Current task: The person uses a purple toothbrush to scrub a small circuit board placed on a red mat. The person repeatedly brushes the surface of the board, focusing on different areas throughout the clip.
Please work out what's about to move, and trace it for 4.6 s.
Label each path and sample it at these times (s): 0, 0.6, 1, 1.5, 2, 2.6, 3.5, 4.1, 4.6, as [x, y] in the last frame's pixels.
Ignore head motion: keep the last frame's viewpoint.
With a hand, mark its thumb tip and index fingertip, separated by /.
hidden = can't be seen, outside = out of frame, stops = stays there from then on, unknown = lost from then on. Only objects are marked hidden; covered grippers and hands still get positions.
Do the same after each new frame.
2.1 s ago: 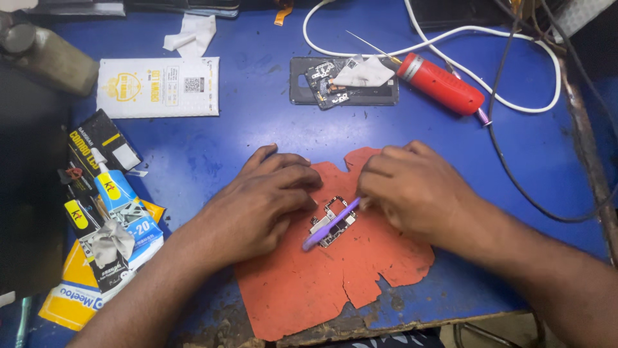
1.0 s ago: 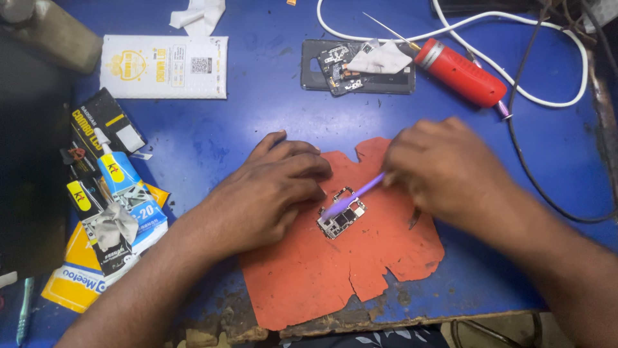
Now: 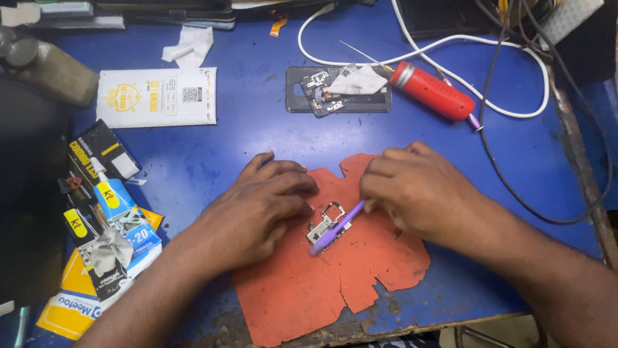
purple toothbrush: [351, 215] [353, 209] [354, 218] [357, 207] [367, 204] [356, 211] [352, 214] [352, 216] [361, 203]

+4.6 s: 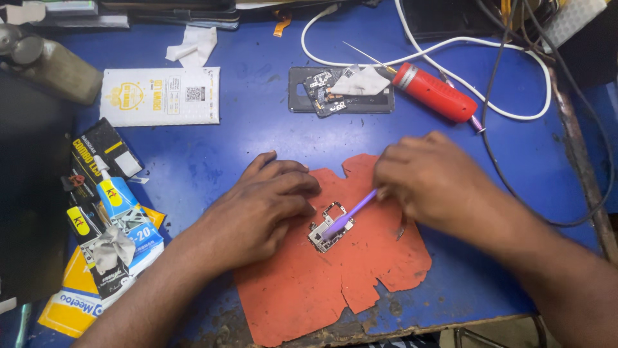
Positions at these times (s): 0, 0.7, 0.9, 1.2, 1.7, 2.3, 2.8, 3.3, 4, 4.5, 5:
purple toothbrush: [363, 203] [355, 217] [368, 199] [369, 198] [362, 215] [363, 210] [354, 212] [373, 198] [370, 197] [356, 217] [366, 207]
right hand: [388, 197]/[381, 189] [392, 208]/[386, 203] [386, 196]/[385, 189] [383, 196]/[385, 188] [390, 203]/[386, 202] [392, 199]/[387, 197] [388, 197]/[379, 195] [389, 190]/[386, 186] [390, 189]/[386, 185] [387, 203]/[379, 201] [399, 197]/[387, 193]

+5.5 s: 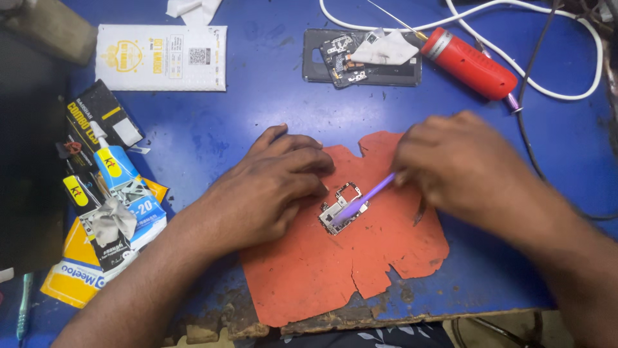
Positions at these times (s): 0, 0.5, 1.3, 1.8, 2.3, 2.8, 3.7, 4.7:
purple toothbrush: [379, 188] [359, 203] [370, 182] [363, 193] [355, 203] [369, 187] [370, 187] [360, 203]
right hand: [402, 182]/[398, 177] [397, 185]/[391, 184] [395, 181]/[395, 175] [398, 191]/[387, 185] [399, 189]/[384, 182] [397, 184]/[392, 176] [402, 184]/[392, 177] [395, 185]/[389, 184]

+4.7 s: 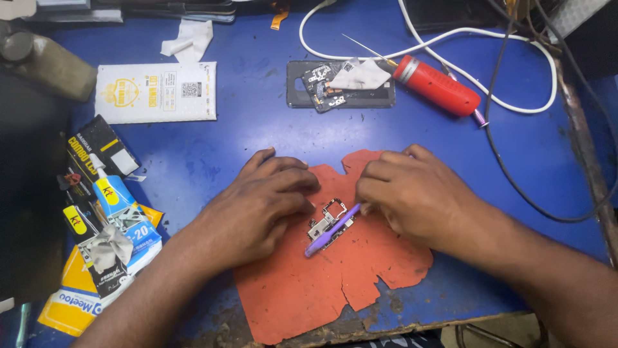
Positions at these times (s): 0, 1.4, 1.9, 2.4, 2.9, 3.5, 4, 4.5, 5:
purple toothbrush: [347, 217] [365, 203] [350, 219] [365, 196] [347, 216] [347, 221] [366, 201] [357, 209] [354, 205]
right hand: [378, 197]/[373, 197] [383, 201]/[381, 193] [384, 204]/[371, 200] [386, 192]/[382, 185] [388, 205]/[374, 201] [390, 211]/[371, 206] [396, 197]/[385, 191] [394, 202]/[377, 198] [382, 203]/[369, 192]

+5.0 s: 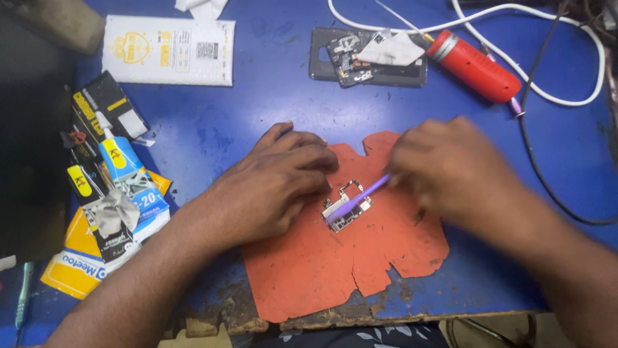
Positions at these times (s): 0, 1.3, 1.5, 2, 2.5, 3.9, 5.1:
purple toothbrush: [373, 189] [367, 190] [357, 201] [389, 165] [392, 163] [388, 177] [397, 182]
right hand: [404, 189]/[391, 176] [403, 197]/[384, 184] [396, 182]/[383, 180] [413, 156]/[413, 154] [422, 153]/[418, 152] [402, 172]/[413, 163] [416, 177]/[417, 169]

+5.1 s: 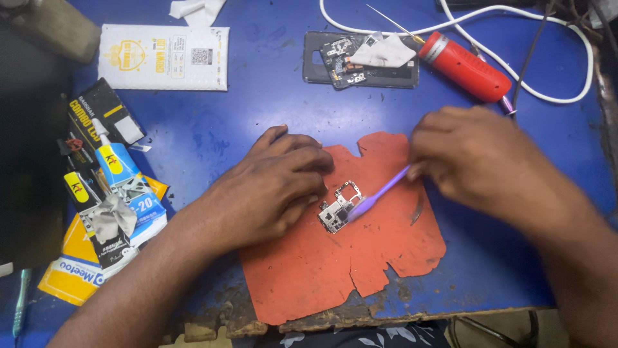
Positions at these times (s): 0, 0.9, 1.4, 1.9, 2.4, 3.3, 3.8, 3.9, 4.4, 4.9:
purple toothbrush: [392, 183] [378, 183] [358, 200] [373, 185] [381, 180] [384, 178] [362, 197] [383, 180] [363, 200] [372, 197]
left hand: [306, 203]/[320, 197] [301, 206]/[314, 198] [301, 201]/[329, 188] [297, 200]/[332, 186] [292, 198]/[339, 185] [295, 201]/[335, 189] [294, 202]/[336, 186] stops
right hand: [411, 177]/[412, 169] [396, 178]/[395, 168] [403, 190]/[392, 182] [410, 182]/[395, 173] [401, 178]/[406, 169] [400, 178]/[405, 172] [403, 192]/[399, 184] [403, 175]/[406, 167] [395, 192]/[398, 185] [404, 187]/[405, 182]

